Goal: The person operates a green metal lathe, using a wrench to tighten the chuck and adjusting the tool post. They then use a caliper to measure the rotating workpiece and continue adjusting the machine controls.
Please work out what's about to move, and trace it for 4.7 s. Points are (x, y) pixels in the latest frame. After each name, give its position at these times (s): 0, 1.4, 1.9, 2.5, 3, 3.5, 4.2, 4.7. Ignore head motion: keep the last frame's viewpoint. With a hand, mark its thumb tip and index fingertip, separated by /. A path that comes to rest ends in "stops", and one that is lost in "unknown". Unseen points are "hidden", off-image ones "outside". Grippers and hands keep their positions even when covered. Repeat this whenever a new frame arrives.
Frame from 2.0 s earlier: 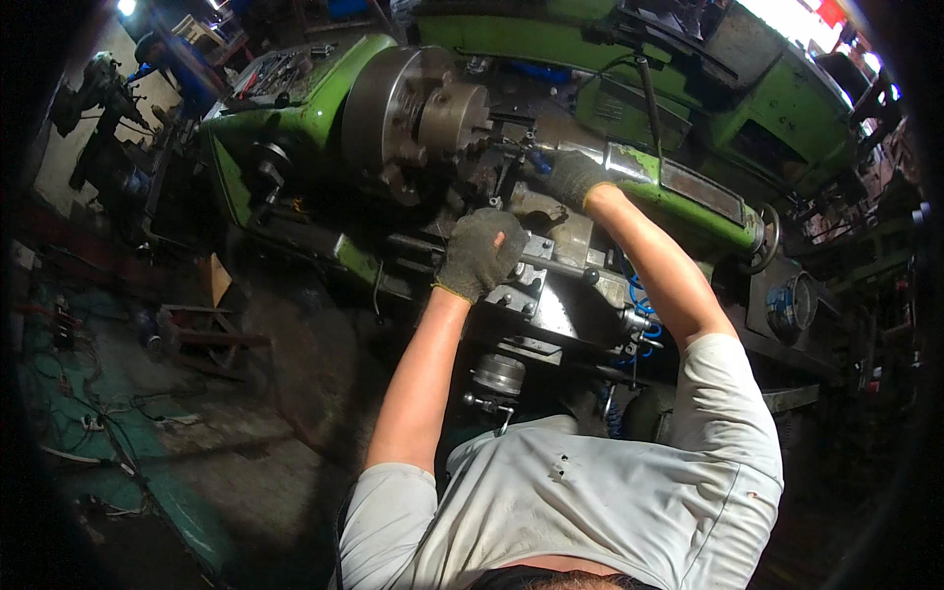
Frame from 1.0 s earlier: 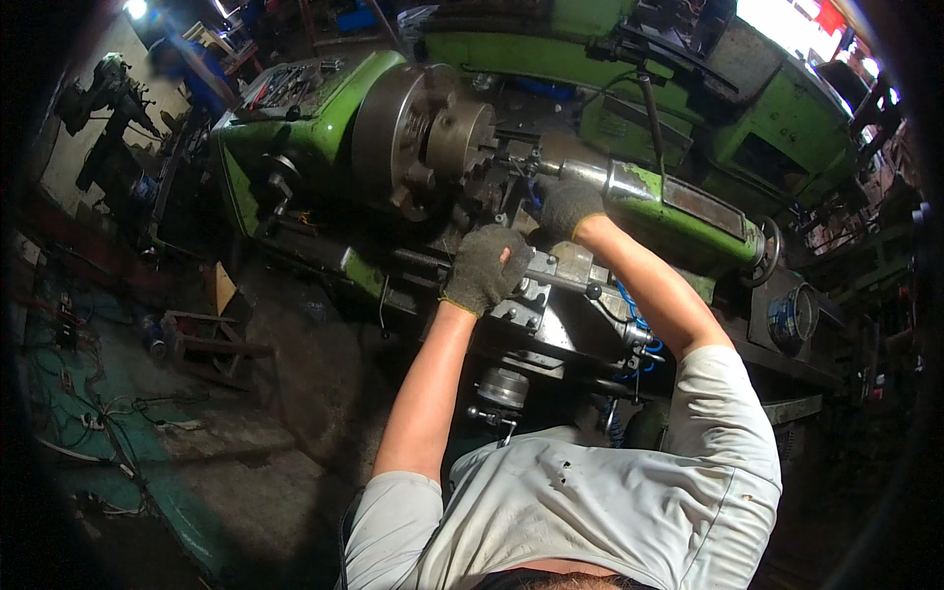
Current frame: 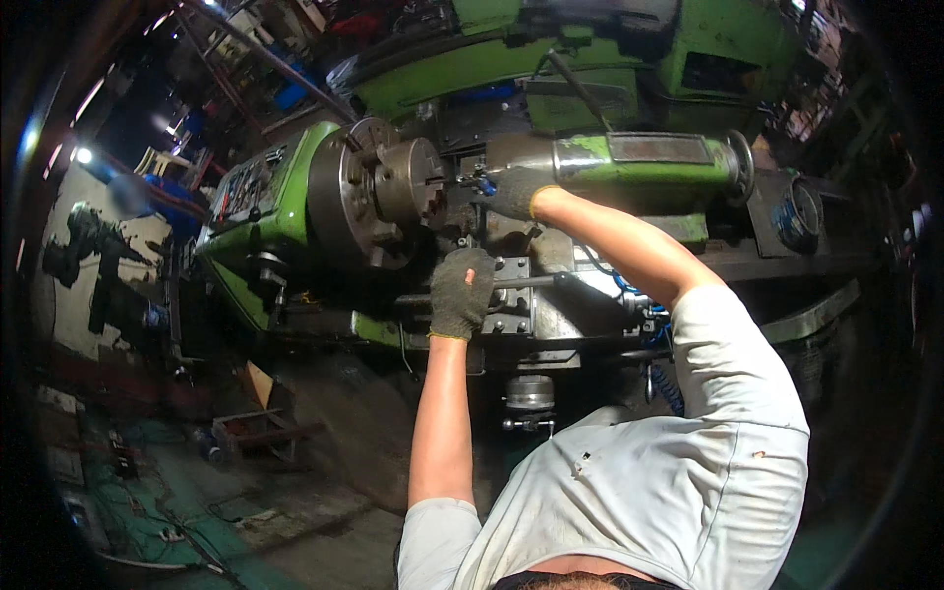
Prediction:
blue air blow gun: (485, 186) (484, 199) (488, 202) (489, 208) stops
right hand: (477, 200)/(496, 192) (483, 211)/(493, 204) (489, 213)/(496, 204) (493, 217)/(497, 207) (488, 216)/(497, 204) (491, 215)/(499, 203) stops

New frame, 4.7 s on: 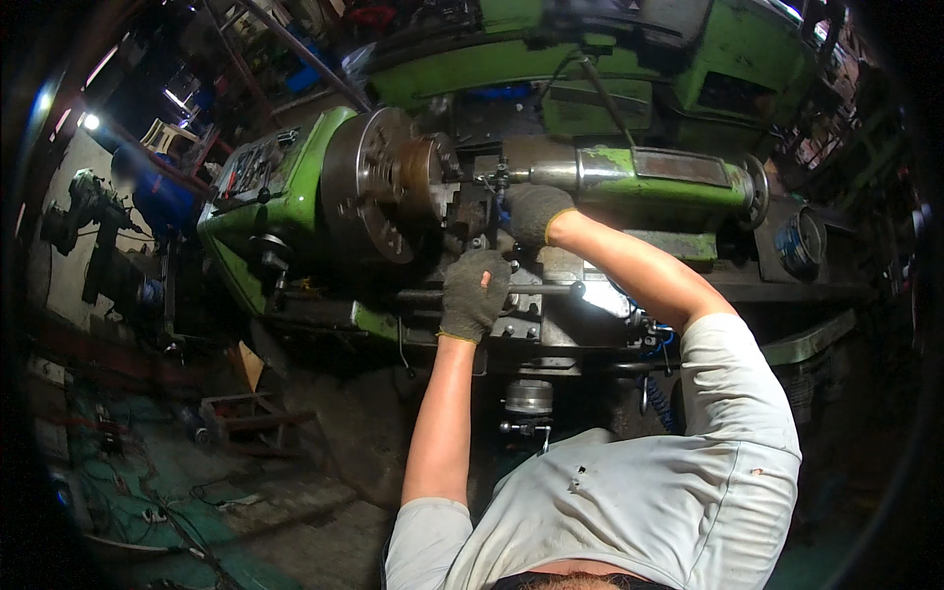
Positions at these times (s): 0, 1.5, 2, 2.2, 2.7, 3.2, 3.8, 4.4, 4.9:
blue air blow gun: (504, 214) (531, 290) stops
small yellow-handled brush: hidden (532, 250) (520, 190) (495, 168) (488, 182) (495, 169) (545, 238) stops
thin metal lever with black knob: (403, 345) (397, 334) (389, 331) (390, 326) (392, 337) stops
left hand: (505, 272)/(501, 264) (417, 345)/(406, 345) (389, 339)/(396, 338) (394, 331)/(388, 333) (435, 386)/(427, 387) (432, 385)/(422, 386) (426, 372)/(415, 365) (506, 250)/(516, 233) (528, 253)/(534, 238)
right hand: (511, 219)/(516, 212) (550, 258)/(547, 240) (537, 186)/(542, 180) (512, 165)/(514, 155) (512, 196)/(503, 181) (509, 175)/(513, 159) (564, 241)/(561, 226) (551, 255)/(542, 240) (546, 258)/(538, 245)

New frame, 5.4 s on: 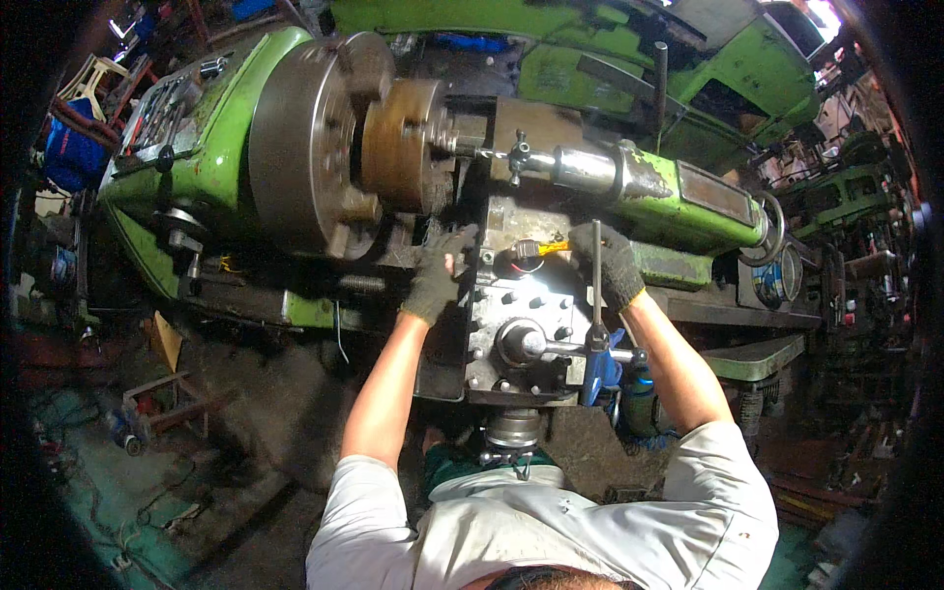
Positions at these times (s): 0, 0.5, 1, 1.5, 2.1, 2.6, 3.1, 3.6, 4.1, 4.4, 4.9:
small yellow-handled brush: (549, 248) (542, 173) (495, 143) (510, 164) (502, 138) (513, 131) (540, 242) (546, 252) stops
thin metal lever with black knob: (339, 335) (339, 335) (339, 335) (339, 335) (339, 335) (339, 335) (341, 330) (340, 327) (332, 316) (328, 331) (328, 331)
left hand: (469, 257)/(472, 232) (493, 347)/(463, 296) (504, 352)/(493, 303) (502, 349)/(497, 307) (499, 348)/(491, 307) (501, 349)/(476, 299) (354, 347)/(343, 345) (341, 353)/(356, 351) (318, 309)/(328, 291) (527, 354)/(464, 287) (530, 363)/(458, 290)
right hand: (577, 241)/(573, 240) (575, 177)/(570, 173) (525, 134)/(529, 128) (530, 180)/(535, 158) (517, 120)/(518, 115) (539, 106)/(541, 108) (575, 235)/(572, 224) (661, 244)/(676, 207) (766, 227)/(761, 243) (770, 226)/(757, 233) (778, 232)/(756, 224)

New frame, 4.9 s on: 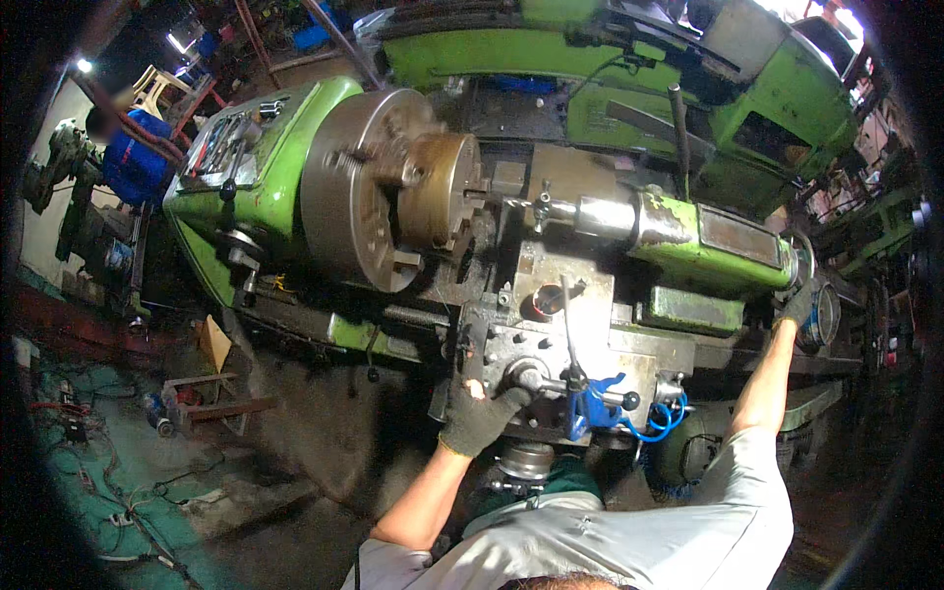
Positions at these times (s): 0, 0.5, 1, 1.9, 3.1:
blue air blow gun: (593, 403) (593, 403) (641, 381) (762, 453) (800, 398)
left hand: (535, 396)/(478, 324) (495, 385)/(456, 349) (448, 500)/(422, 468) (725, 474)/(739, 447) (492, 515)/(480, 490)
right hand: (814, 271)/(793, 264) (746, 331)/(750, 315) (625, 361)/(651, 331) (728, 455)/(743, 414) (739, 441)/(761, 368)

